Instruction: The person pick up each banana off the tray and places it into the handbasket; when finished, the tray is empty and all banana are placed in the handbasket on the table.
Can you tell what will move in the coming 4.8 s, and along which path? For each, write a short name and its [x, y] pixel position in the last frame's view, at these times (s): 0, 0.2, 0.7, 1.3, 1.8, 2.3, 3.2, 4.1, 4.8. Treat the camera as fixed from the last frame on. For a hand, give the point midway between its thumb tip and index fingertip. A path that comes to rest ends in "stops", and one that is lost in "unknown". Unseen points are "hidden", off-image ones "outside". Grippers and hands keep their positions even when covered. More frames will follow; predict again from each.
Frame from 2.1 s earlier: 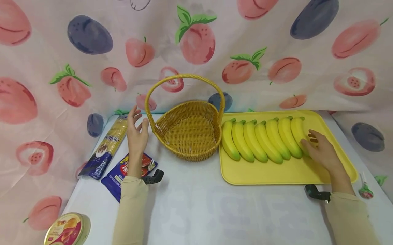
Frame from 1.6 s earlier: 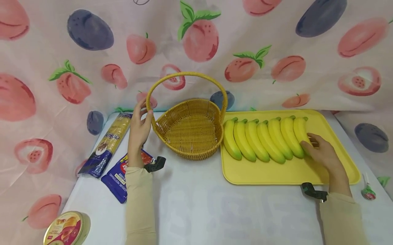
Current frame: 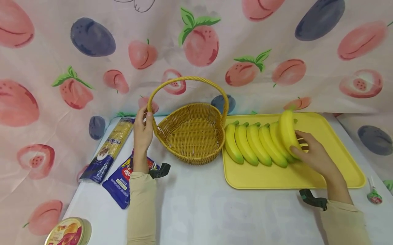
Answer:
yellow banana: [288, 133] [281, 134] [263, 137] [237, 147] [218, 144] [207, 136] [187, 130] [177, 136] [176, 139]
right hand: [292, 139] [287, 140] [270, 146] [247, 155] [228, 154] [214, 144] [189, 131] [180, 139] [180, 142]

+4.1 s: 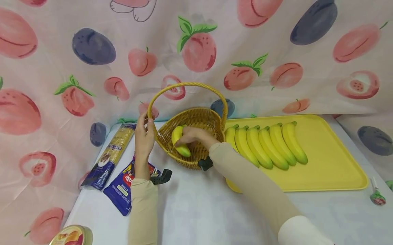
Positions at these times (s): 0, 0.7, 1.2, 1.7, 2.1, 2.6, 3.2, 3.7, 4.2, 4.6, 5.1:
yellow banana: [292, 142] [292, 142] [292, 142] [292, 142] [292, 142] [292, 142] [292, 142] [292, 142] [292, 142] [292, 142] [283, 137]
right hand: [180, 143] [180, 146] [186, 137] [196, 138] [206, 140] [224, 143] [252, 135] [269, 132] [289, 131] [295, 134] [292, 136]

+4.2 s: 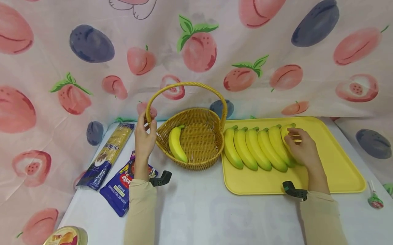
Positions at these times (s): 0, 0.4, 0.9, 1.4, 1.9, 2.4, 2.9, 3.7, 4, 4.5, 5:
yellow banana: [287, 139] [287, 139] [288, 140] [289, 139] [282, 133] [267, 132] [256, 135] [237, 146] [230, 146] [221, 141] [210, 141]
right hand: [288, 133] [294, 136] [291, 138] [291, 133] [284, 131] [271, 133] [260, 137] [244, 150] [238, 152] [225, 143] [211, 135]

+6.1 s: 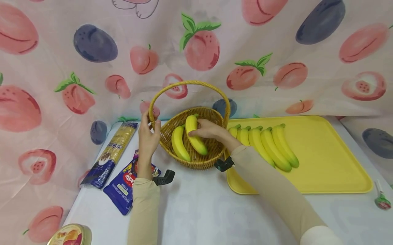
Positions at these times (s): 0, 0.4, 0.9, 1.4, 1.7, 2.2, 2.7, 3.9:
yellow banana: [193, 135] [192, 141] stops
right hand: [194, 127] [192, 139] [190, 141] [194, 129] [199, 130] [215, 133] [241, 133] [280, 130]

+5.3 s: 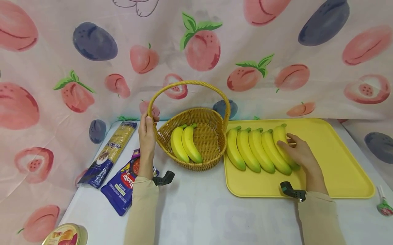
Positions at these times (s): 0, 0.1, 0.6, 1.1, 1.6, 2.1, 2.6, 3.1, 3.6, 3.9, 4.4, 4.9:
yellow banana: [281, 144] [281, 143] [275, 139] [268, 136] [257, 139] [246, 144] [236, 148] [225, 143] [213, 141] [208, 138] [200, 133] [199, 136]
right hand: [283, 137] [283, 136] [278, 133] [271, 133] [259, 136] [249, 142] [239, 149] [227, 142] [214, 137] [209, 129] [200, 123] [198, 131]

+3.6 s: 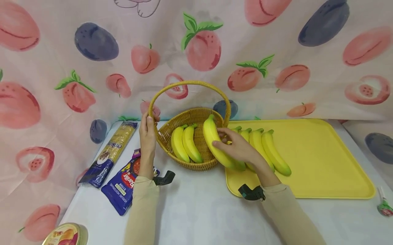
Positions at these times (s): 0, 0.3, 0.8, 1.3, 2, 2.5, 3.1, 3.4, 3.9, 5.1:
yellow banana: [213, 141] [208, 137] [201, 133] [199, 136] [200, 142] stops
right hand: [214, 137] [209, 129] [201, 123] [198, 131] [199, 132] [199, 129] [205, 125] [214, 132] [245, 133] [269, 144]

